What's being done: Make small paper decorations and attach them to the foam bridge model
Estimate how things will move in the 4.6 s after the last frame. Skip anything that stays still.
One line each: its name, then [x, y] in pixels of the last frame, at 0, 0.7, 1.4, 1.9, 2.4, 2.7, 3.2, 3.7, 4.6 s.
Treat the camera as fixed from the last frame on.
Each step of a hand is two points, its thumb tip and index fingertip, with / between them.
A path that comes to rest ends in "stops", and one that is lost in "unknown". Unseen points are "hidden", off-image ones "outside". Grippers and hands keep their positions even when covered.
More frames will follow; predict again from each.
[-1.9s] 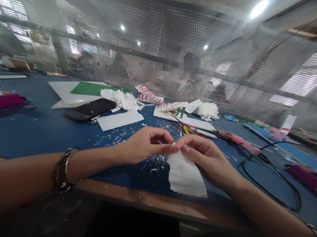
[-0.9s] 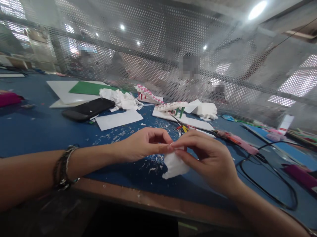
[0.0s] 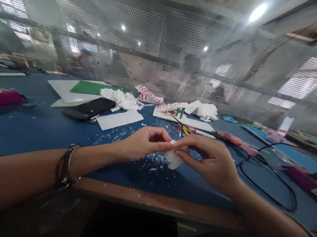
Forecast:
small white tissue paper piece: [174, 157] [175, 158] [174, 155] [177, 161] [178, 154] [178, 157] [178, 155] [177, 164] [178, 162]
left hand: [174, 147]/[170, 148] [175, 150]/[171, 151] [176, 150]/[170, 150] [176, 155]/[171, 155] [177, 155]/[175, 150] [177, 149]/[177, 149] [174, 145]/[183, 143] [174, 154]/[174, 150] [176, 153]/[176, 151]
right hand: [177, 152]/[173, 149] [181, 155]/[173, 153] [181, 152]/[177, 152] [177, 151]/[180, 154] [173, 146]/[181, 149] [176, 147]/[180, 149] [181, 147]/[182, 147] [178, 158]/[182, 159] [179, 153]/[183, 152]

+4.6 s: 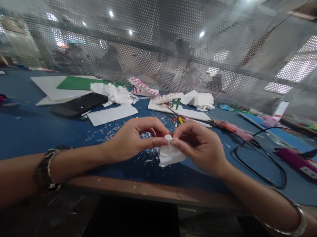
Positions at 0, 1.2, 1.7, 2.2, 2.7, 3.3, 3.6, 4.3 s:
small white tissue paper piece: [170, 151] [169, 150] [170, 150] [172, 145] [171, 142] [167, 149] stops
left hand: [168, 143]/[168, 141] [168, 144]/[163, 144] [168, 145]/[166, 145] [168, 139]/[172, 138] [168, 136]/[164, 135] [168, 141]/[164, 141] [168, 141]/[163, 141] [168, 143]/[163, 143]
right hand: [171, 143]/[175, 141] [177, 148]/[173, 150] [170, 141]/[173, 144] [171, 135]/[176, 137] [174, 143]/[171, 141] [172, 146]/[167, 144] [175, 143]/[170, 143] [173, 146]/[170, 146]

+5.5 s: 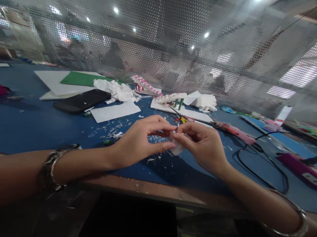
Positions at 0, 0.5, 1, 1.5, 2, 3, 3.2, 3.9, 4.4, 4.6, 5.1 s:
small white tissue paper piece: [177, 145] [173, 146] [175, 145] [171, 145] [173, 145] [168, 153] [170, 154] [171, 153] [171, 149] [170, 147] [171, 141]
left hand: [175, 145]/[179, 134] [170, 136]/[175, 134] [169, 135]/[173, 135] [170, 133]/[174, 134] [173, 139]/[176, 135] [171, 145]/[170, 146] [171, 147]/[170, 147] [173, 147]/[170, 150] [172, 145]/[174, 144] [172, 145]/[173, 145] [170, 142]/[174, 141]
right hand: [172, 136]/[176, 139] [174, 137]/[174, 139] [176, 137]/[177, 140] [174, 137]/[177, 139] [176, 139]/[179, 141] [178, 147]/[169, 147] [179, 147]/[169, 148] [175, 147]/[177, 149] [174, 141]/[178, 144] [174, 141]/[178, 144] [178, 139]/[177, 142]

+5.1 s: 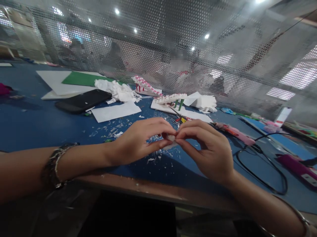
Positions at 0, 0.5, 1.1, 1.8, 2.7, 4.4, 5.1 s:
small white tissue paper piece: [171, 141] [172, 141] [171, 149] [175, 141] [174, 142] [168, 128] [163, 121]
pink hot glue gun: [236, 134] [236, 134] [236, 134] [236, 134] [236, 134] [232, 125] [196, 103]
left hand: [171, 142]/[174, 141] [168, 141]/[175, 137] [170, 144]/[171, 140] [173, 141]/[175, 139] [170, 146]/[176, 146] [165, 130]/[165, 127] [161, 122]/[159, 119]
right hand: [178, 139]/[177, 142] [179, 140]/[179, 143] [178, 144]/[179, 146] [180, 147]/[176, 148] [177, 150]/[176, 150] [228, 124]/[228, 132] [196, 119]/[205, 118]

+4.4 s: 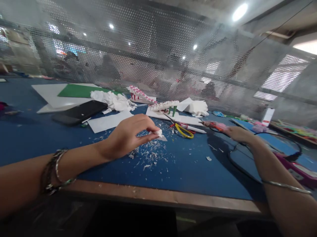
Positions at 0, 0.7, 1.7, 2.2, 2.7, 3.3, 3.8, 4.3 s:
small white tissue paper piece: [160, 134] [156, 128] [155, 128] [155, 127] [159, 128] [164, 137] [164, 142] [167, 151]
pink hot glue gun: [221, 128] [185, 110] [181, 112] [190, 110] [201, 118] [224, 135] stops
left hand: [157, 136]/[158, 134] [154, 129]/[152, 127] [154, 129]/[152, 126] [153, 129]/[152, 126] [155, 134]/[158, 131] [162, 141]/[160, 138] [164, 146]/[163, 144] [164, 151]/[164, 150]
right hand: [218, 127]/[218, 134] [187, 124]/[195, 123] [185, 125]/[190, 123] [193, 123]/[201, 124] unknown

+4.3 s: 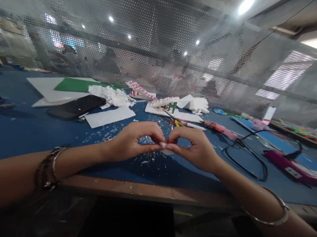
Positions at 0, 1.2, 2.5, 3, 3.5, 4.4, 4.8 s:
small white tissue paper piece: [165, 147] [165, 157] [162, 143] [161, 146] [159, 148] stops
left hand: [162, 148]/[163, 147] [161, 153]/[165, 154] [164, 146]/[167, 144] [168, 147]/[164, 156] [165, 158]/[160, 153] [162, 155]/[158, 161] [161, 153]/[151, 162]
right hand: [165, 147]/[169, 148] [165, 153]/[173, 153] [167, 149]/[164, 139] [165, 153]/[162, 142] [166, 150]/[161, 147] [158, 161]/[160, 148] [162, 155]/[159, 154]

